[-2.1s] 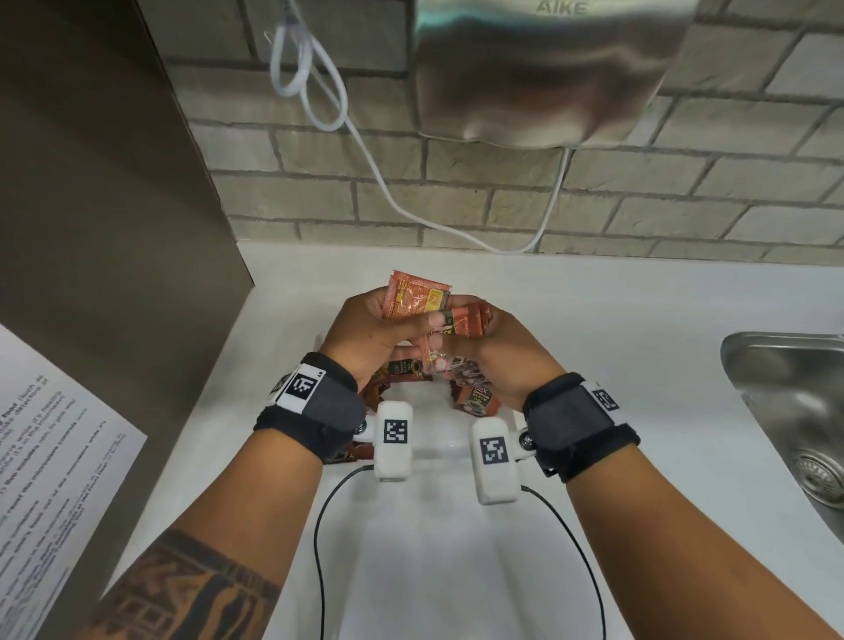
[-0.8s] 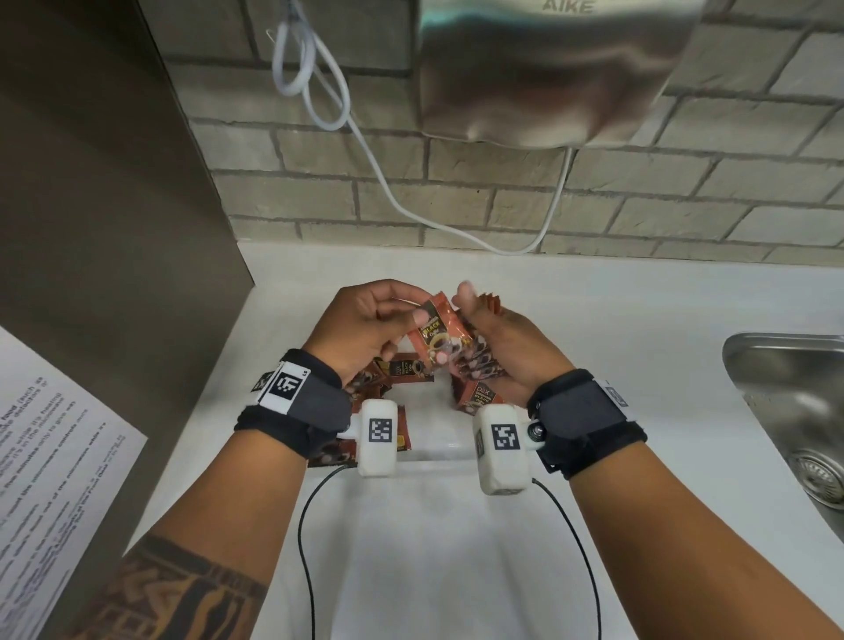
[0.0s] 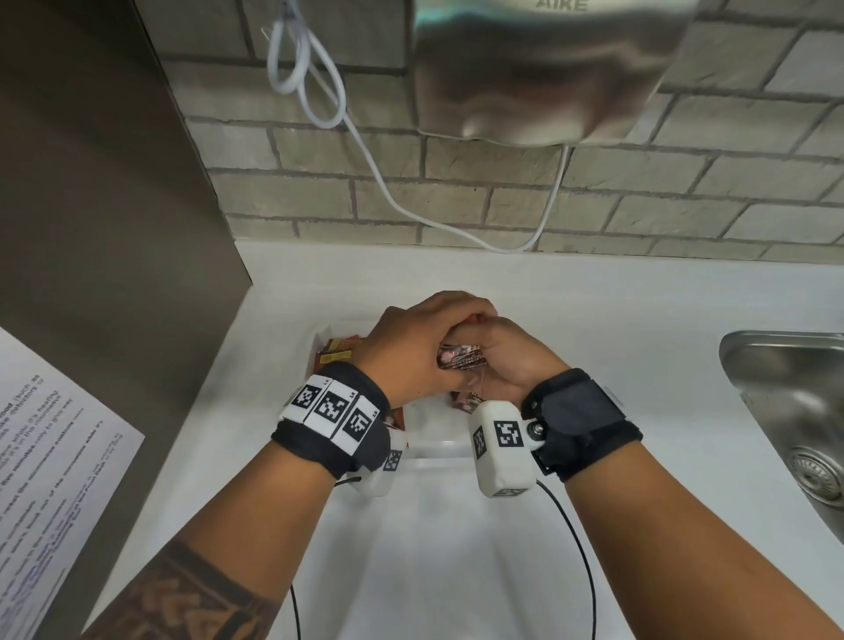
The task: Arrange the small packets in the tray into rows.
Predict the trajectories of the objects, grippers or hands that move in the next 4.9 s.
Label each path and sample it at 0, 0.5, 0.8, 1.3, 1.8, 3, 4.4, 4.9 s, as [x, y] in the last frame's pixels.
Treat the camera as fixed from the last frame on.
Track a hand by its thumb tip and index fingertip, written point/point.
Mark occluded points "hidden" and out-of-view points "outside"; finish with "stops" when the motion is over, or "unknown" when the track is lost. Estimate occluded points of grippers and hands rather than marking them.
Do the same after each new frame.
bunch of orange coffee packets: [460, 355] [448, 317] [440, 320] [457, 338] [421, 373] [480, 416] [443, 405] [480, 417]
left hand: [473, 379]/[493, 317] [480, 357]/[441, 244] [466, 315]/[482, 295] [489, 371]/[490, 337] [462, 398]/[444, 383] [503, 441]/[478, 435] [466, 429]/[427, 433] [502, 445]/[461, 449]
right hand: [439, 342]/[430, 334] [446, 335]/[437, 329] [446, 339]/[436, 322] [479, 334]/[478, 319] [504, 368]/[504, 367] [499, 399]/[501, 377] [501, 402]/[496, 404] [498, 400]/[493, 393]

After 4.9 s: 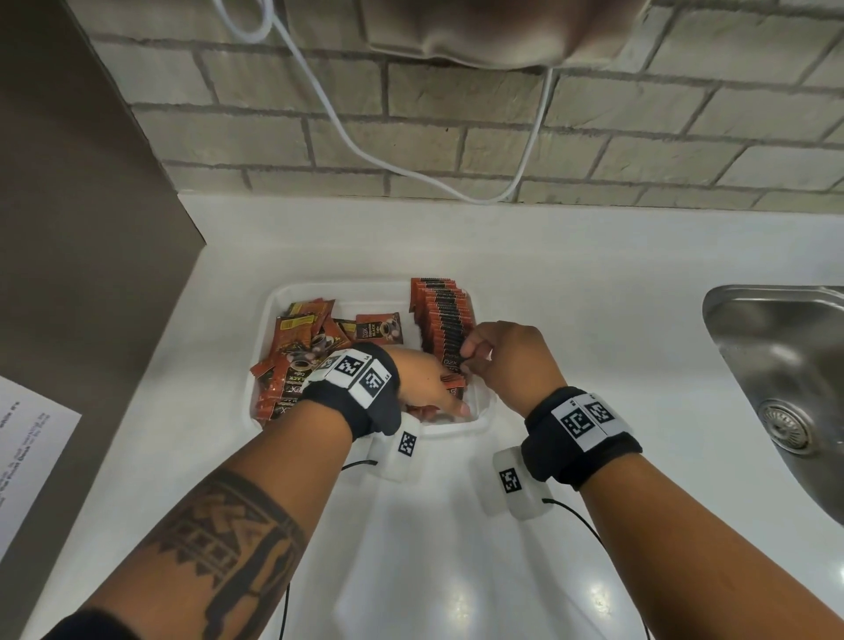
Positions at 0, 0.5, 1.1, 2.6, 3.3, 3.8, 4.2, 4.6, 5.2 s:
bunch of orange coffee packets: [452, 383] [449, 386] [437, 353] [446, 381] [434, 354] [398, 360] [445, 383] [450, 384] [434, 373]
orange coffee packet: hidden hidden hidden hidden [448, 360] [451, 373] [455, 369] [459, 371] [464, 380]
left hand: [474, 411]/[433, 415] [465, 414]/[439, 416] [450, 386]/[461, 365] [461, 414]/[435, 410] [444, 395]/[453, 373] [423, 387]/[389, 394] [466, 415]/[424, 420] [471, 415]/[430, 420] [440, 402]/[440, 406]
right hand: [471, 365]/[466, 357] [472, 368]/[468, 356] [462, 342]/[462, 334] [467, 366]/[463, 357] [466, 346]/[465, 340] [472, 358]/[470, 359] [467, 369]/[461, 371] [467, 371]/[464, 362] [474, 353]/[471, 350]

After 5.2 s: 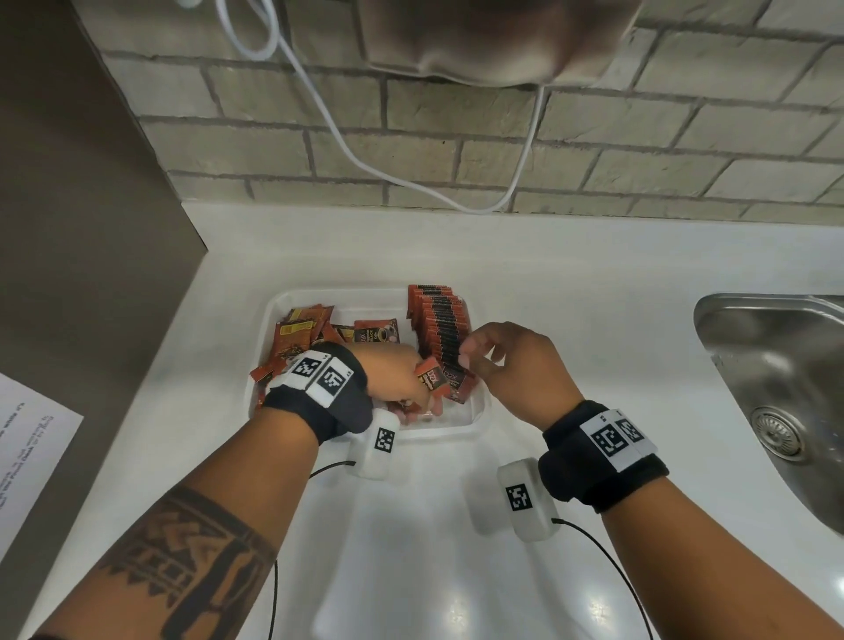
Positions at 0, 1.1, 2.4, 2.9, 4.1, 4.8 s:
bunch of orange coffee packets: [430, 377] [393, 401] [411, 419] [416, 418] [422, 384] [434, 352]
left hand: [435, 406]/[436, 409] [399, 384]/[399, 396] [425, 402]/[441, 414] [423, 400]/[463, 398] [439, 373]/[436, 383] [450, 381]/[446, 338]
right hand: [469, 358]/[466, 354] [463, 374]/[456, 375] [463, 375]/[461, 365] [467, 387]/[464, 376] [440, 360]/[446, 357] [450, 339]/[453, 336]

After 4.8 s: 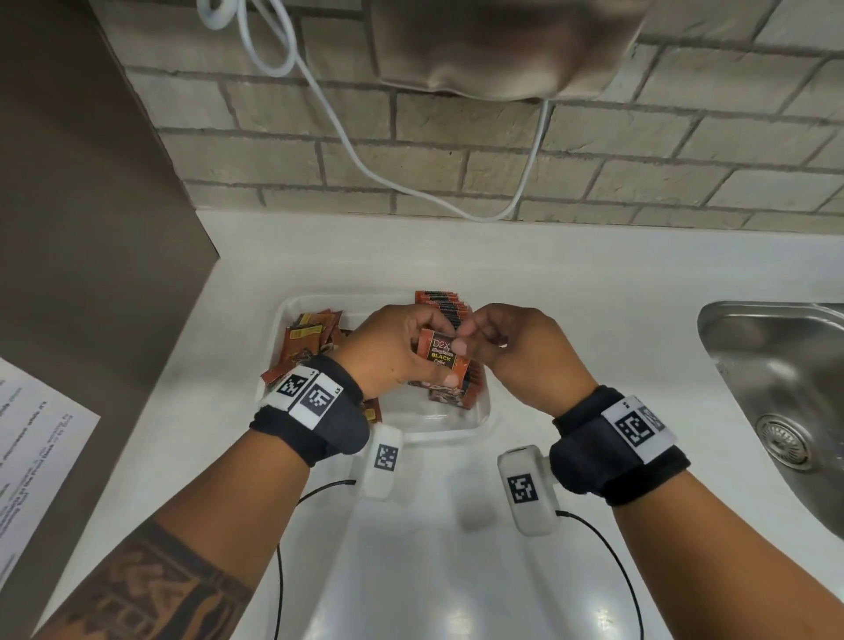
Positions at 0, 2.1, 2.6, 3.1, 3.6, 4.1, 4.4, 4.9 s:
left hand: [457, 384]/[453, 342] [451, 412]/[440, 420] [317, 361]/[308, 336] [338, 373]/[335, 324] [329, 371]/[330, 312] stops
right hand: [457, 343]/[460, 341] [468, 373]/[473, 366] [358, 344]/[361, 361] [335, 343]/[346, 339] [362, 336]/[361, 316] [345, 341]/[347, 346] [341, 339]/[347, 341] [356, 338]/[360, 339]

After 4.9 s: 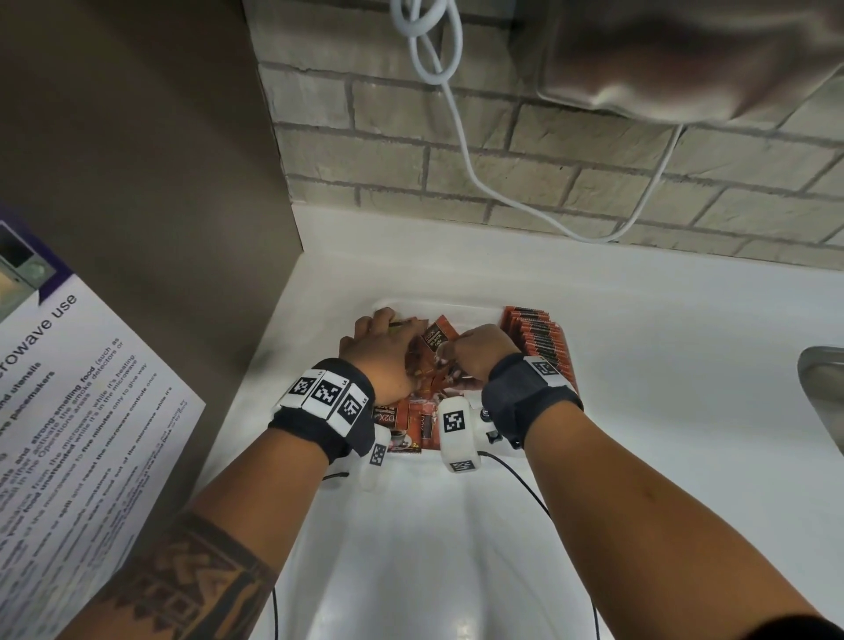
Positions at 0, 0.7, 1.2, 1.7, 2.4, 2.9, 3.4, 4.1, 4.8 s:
stack of orange coffee packets: hidden hidden [434, 330] [405, 310] [393, 315] [421, 327] [422, 337] [420, 348] [436, 341]
left hand: [418, 382]/[422, 319] [416, 383]/[426, 342] [436, 329]/[411, 311] [391, 305]/[389, 293] [384, 310]/[394, 276] [417, 318]/[417, 297] [419, 324]/[420, 304] [418, 336]/[428, 316] [438, 332]/[442, 318]
right hand: [448, 350]/[447, 350] [468, 333]/[471, 335] [448, 350]/[449, 342] [441, 346]/[448, 338] [446, 322]/[446, 324] [443, 378]/[471, 401] [416, 421]/[441, 412] [473, 364]/[485, 374] [482, 377]/[487, 368]

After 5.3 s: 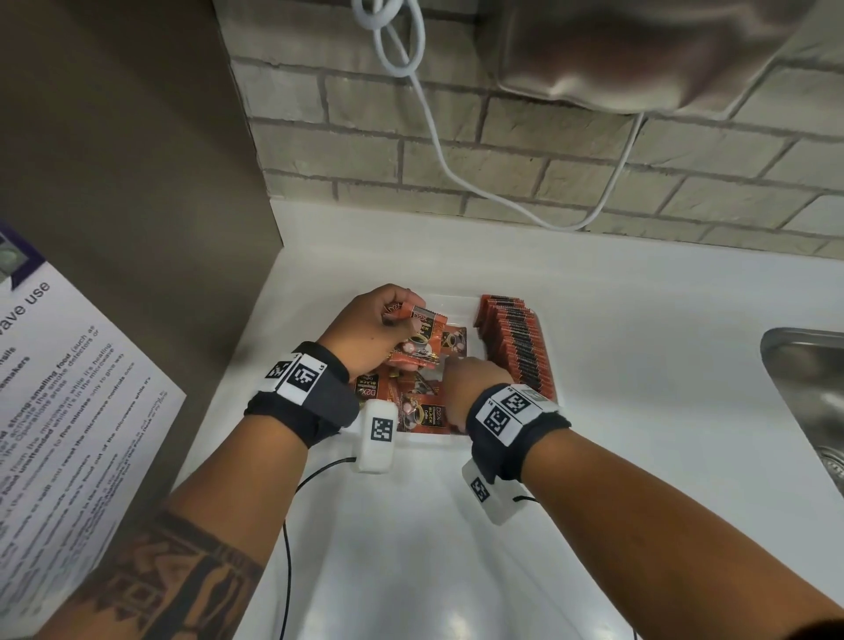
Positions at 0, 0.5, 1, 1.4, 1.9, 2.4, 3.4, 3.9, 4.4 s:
stack of orange coffee packets: [418, 334] [404, 331] [416, 331] [403, 331] [385, 324] [383, 330] [413, 318] [447, 316] [451, 316]
left hand: [420, 320]/[427, 306] [405, 318]/[410, 304] [407, 313]/[418, 304] [410, 323]/[406, 309] [388, 318]/[386, 300] [389, 322]/[386, 302] [424, 318]/[419, 294] [453, 313]/[447, 286] [460, 332]/[451, 289]
right hand: [462, 413]/[449, 363] [460, 393]/[459, 370] [457, 327]/[449, 332] [426, 321]/[428, 335] [445, 363]/[440, 371] [434, 360]/[444, 352] [448, 295]/[451, 307] [463, 306]/[475, 300] [503, 282]/[484, 278]

